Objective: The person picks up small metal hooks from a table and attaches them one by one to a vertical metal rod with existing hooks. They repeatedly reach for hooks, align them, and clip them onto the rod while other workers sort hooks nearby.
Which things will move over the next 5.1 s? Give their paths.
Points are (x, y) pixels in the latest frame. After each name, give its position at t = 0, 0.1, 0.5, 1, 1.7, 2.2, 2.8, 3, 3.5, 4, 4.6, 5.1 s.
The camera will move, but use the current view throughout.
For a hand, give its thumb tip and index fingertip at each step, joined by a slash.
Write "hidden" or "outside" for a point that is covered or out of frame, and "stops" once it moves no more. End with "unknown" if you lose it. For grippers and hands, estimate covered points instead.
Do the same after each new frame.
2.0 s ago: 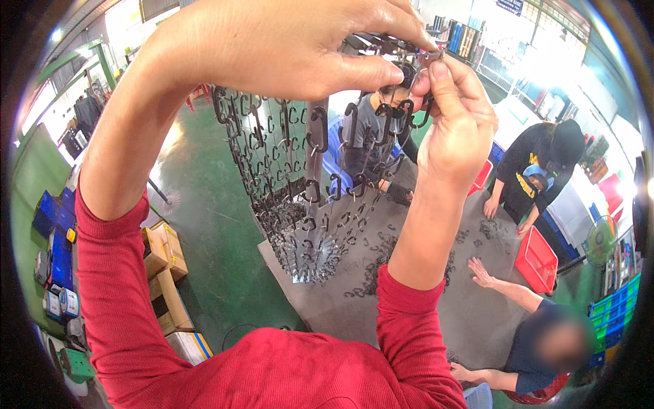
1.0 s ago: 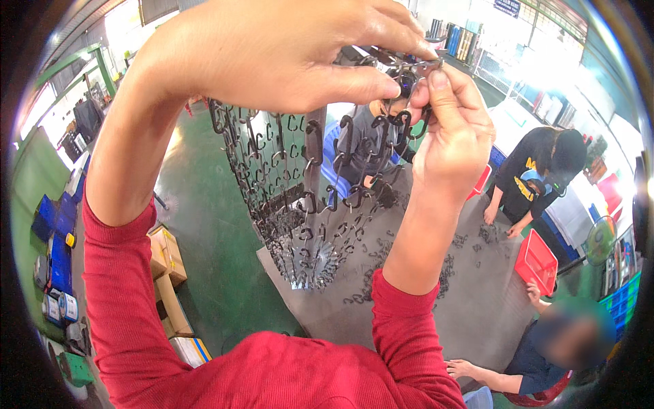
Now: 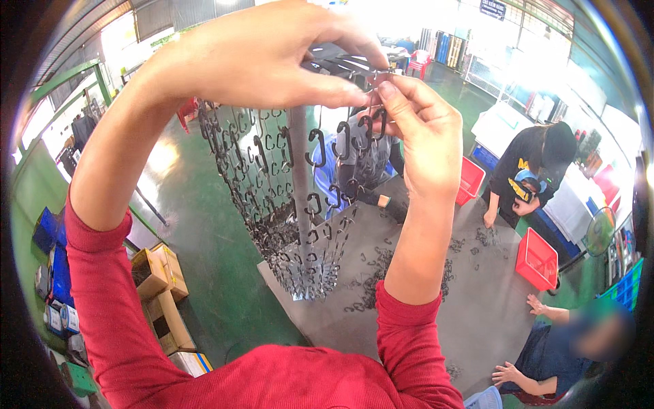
metal rod rack with spoked discs: (301, 184) (302, 182) (306, 184) (304, 185) (284, 179) (297, 180) (283, 183) (285, 185) (291, 192) (288, 188) (289, 190) (297, 189)
string of black hooks: (363, 186) (363, 187) (370, 189) (395, 192) hidden hidden hidden hidden hidden hidden hidden hidden
string of black hooks: hidden hidden hidden hidden (349, 178) (363, 179) (406, 203) hidden hidden hidden hidden hidden
string of black hooks: hidden hidden hidden hidden hidden hidden hidden hidden (363, 190) (399, 196) hidden hidden
string of black hooks: hidden hidden hidden hidden hidden hidden hidden hidden hidden hidden (356, 191) (374, 196)
left hand: (359, 104)/(392, 59) (342, 106)/(386, 58) (352, 105)/(391, 65) (354, 103)/(393, 61) (347, 84)/(359, 41) (343, 107)/(379, 58) (339, 99)/(368, 49) (362, 102)/(371, 44) (340, 121)/(386, 66) (332, 101)/(375, 57) (339, 119)/(385, 58) (340, 122)/(387, 69)
right hand: (389, 85)/(375, 80) (387, 85)/(373, 80) (402, 85)/(390, 82) (445, 96)/(434, 89) (380, 75)/(370, 68) (384, 81)/(372, 76) (468, 123)/(462, 117) (458, 151)/(463, 141) (387, 92)/(376, 85) (454, 109)/(444, 100) (382, 96)/(369, 88) (418, 96)/(404, 88)

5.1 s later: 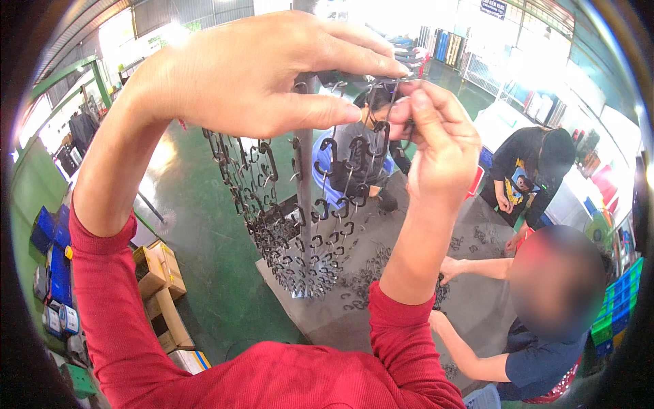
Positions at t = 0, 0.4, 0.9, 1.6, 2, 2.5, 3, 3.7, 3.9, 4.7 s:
metal rod rack with spoked discs: (305, 188) (291, 185) (293, 188) (295, 191) (291, 187) (307, 187) (314, 191) (308, 181) (305, 182) (296, 190)
string of black hooks: hidden hidden (361, 183) (398, 195) hidden hidden hidden hidden hidden hidden
left hand: (350, 120)/(397, 66) (360, 100)/(380, 45) (339, 114)/(381, 58) (359, 118)/(382, 49) (367, 100)/(375, 46) (356, 106)/(395, 59) (391, 123)/(415, 63) (376, 104)/(395, 53) (372, 104)/(396, 51) (378, 103)/(392, 51)
right hand: (425, 94)/(411, 86) (468, 138)/(474, 132) (388, 84)/(370, 79) (459, 111)/(446, 102) (450, 141)/(455, 130) (399, 82)/(385, 74) (421, 82)/(411, 77) (411, 78)/(400, 74) (415, 75)/(403, 70) (437, 122)/(433, 110)

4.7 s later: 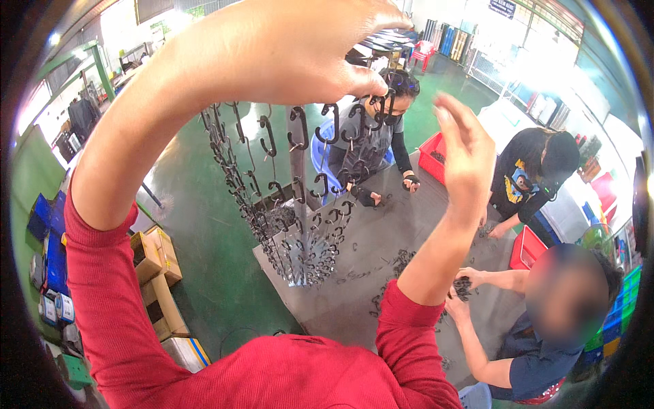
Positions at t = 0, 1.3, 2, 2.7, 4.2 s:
metal rod rack with spoked discs: (298, 174) (318, 171) (305, 172) (302, 158) (291, 184)
left hand: (391, 87)/(406, 36) (378, 95)/(425, 55) (401, 81)/(405, 19) (337, 72)/(386, 33) (348, 93)/(399, 51)
right hand: (445, 113)/(442, 101) (433, 82)/(415, 72) (446, 133)/(448, 121) (400, 63)/(384, 57) (408, 80)/(391, 74)

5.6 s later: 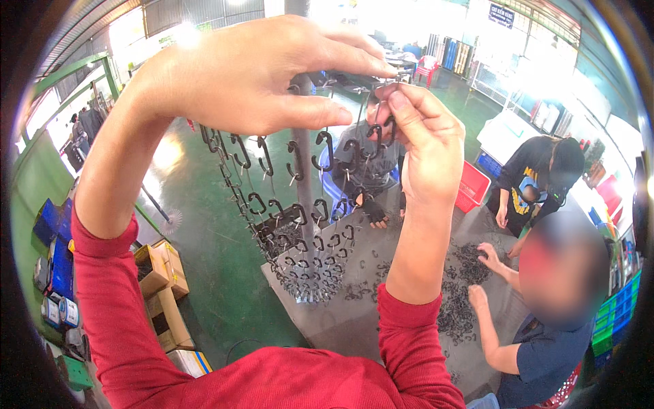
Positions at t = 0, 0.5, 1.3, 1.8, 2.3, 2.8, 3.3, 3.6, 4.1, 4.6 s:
metal rod rack with spoked discs: (305, 194) (294, 198) (281, 163) (295, 191) (319, 189) (329, 188) (317, 189) (315, 184) (319, 186) (310, 195)
string of black hooks: hidden hidden hidden hidden (376, 187) (395, 194) hidden hidden hidden hidden
string of black hooks: hidden hidden hidden hidden hidden hidden hidden (377, 184) (387, 206) hidden
left hand: (338, 124)/(388, 70) (352, 99)/(388, 50) (374, 119)/(399, 71) (385, 97)/(390, 45) (362, 104)/(399, 64) (377, 106)/(422, 74) (395, 106)/(412, 48) (374, 112)/(403, 60) (366, 114)/(407, 67) (391, 113)/(395, 45)
right hand: (399, 94)/(383, 91) (464, 148)/(469, 141) (457, 106)/(446, 95) (442, 117)/(438, 102) (405, 91)/(391, 87) (435, 102)/(421, 95) (459, 135)/(461, 125) (409, 93)/(396, 83) (436, 99)/(420, 93) (444, 125)/(443, 114)

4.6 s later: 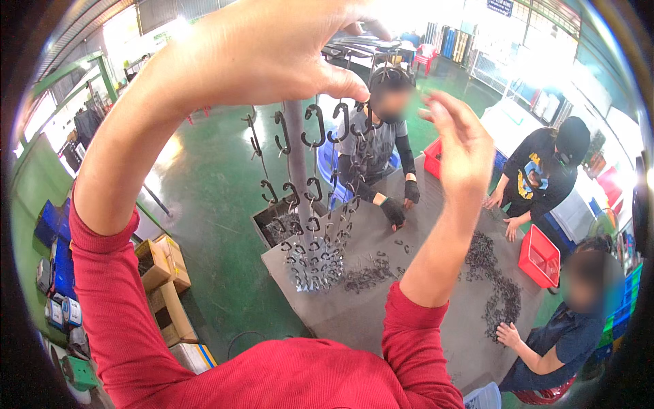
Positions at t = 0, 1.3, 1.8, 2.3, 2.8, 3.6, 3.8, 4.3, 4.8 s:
metal rod rack with spoked discs: (299, 179) (298, 174) (296, 168) (295, 168) (303, 169) (291, 170) (294, 169) (299, 173) (287, 183)
string of black hooks: hidden hidden hidden (363, 174) (420, 191) hidden hidden hidden hidden
string of black hooks: hidden hidden hidden hidden hidden (359, 171) (362, 170) (372, 173) hidden
left hand: (378, 94)/(383, 26) (373, 104)/(407, 41) (373, 83)/(384, 23) (335, 88)/(379, 42) (351, 76)/(386, 37) (285, 87)/(377, 32) (266, 85)/(367, 39) (273, 61)/(385, 45) (303, 58)/(384, 28)
right hand: (438, 108)/(437, 97) (459, 101)/(446, 92) (417, 85)/(411, 75) (388, 69)/(373, 64) (481, 107)/(472, 99) (385, 62)/(365, 57) (390, 64)/(368, 61) (401, 64)/(382, 63) (485, 129)/(485, 123)

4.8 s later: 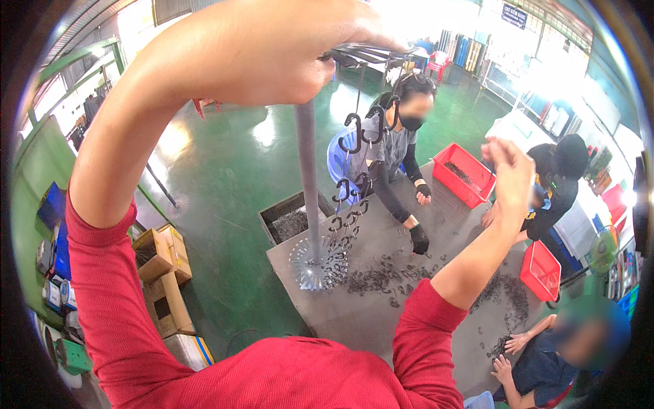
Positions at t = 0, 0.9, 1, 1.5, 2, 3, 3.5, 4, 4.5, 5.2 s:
metal rod rack with spoked discs: (309, 176) (300, 180) (298, 181) (300, 180) (316, 181) (315, 205) (314, 210) (198, 183) (178, 146) (138, 166)
string of black hooks: (363, 184) (430, 207) hidden hidden hidden hidden hidden hidden hidden hidden
string of black hooks: hidden (344, 189) (344, 189) (344, 189) (344, 189) (437, 232) hidden hidden hidden hidden
left hand: (332, 62)/(406, 40) (332, 69)/(390, 54) (326, 70)/(385, 52) (336, 60)/(393, 54) (354, 74)/(416, 56) unknown
right hand: (492, 140)/(492, 134) (487, 115)/(483, 110) (494, 132)/(498, 126) (396, 81)/(383, 74) (504, 138)/(506, 134) (513, 154)/(512, 146) (315, 111)/(316, 109) (188, 102)/(187, 108) (167, 155)/(172, 155) (199, 195)/(203, 187)

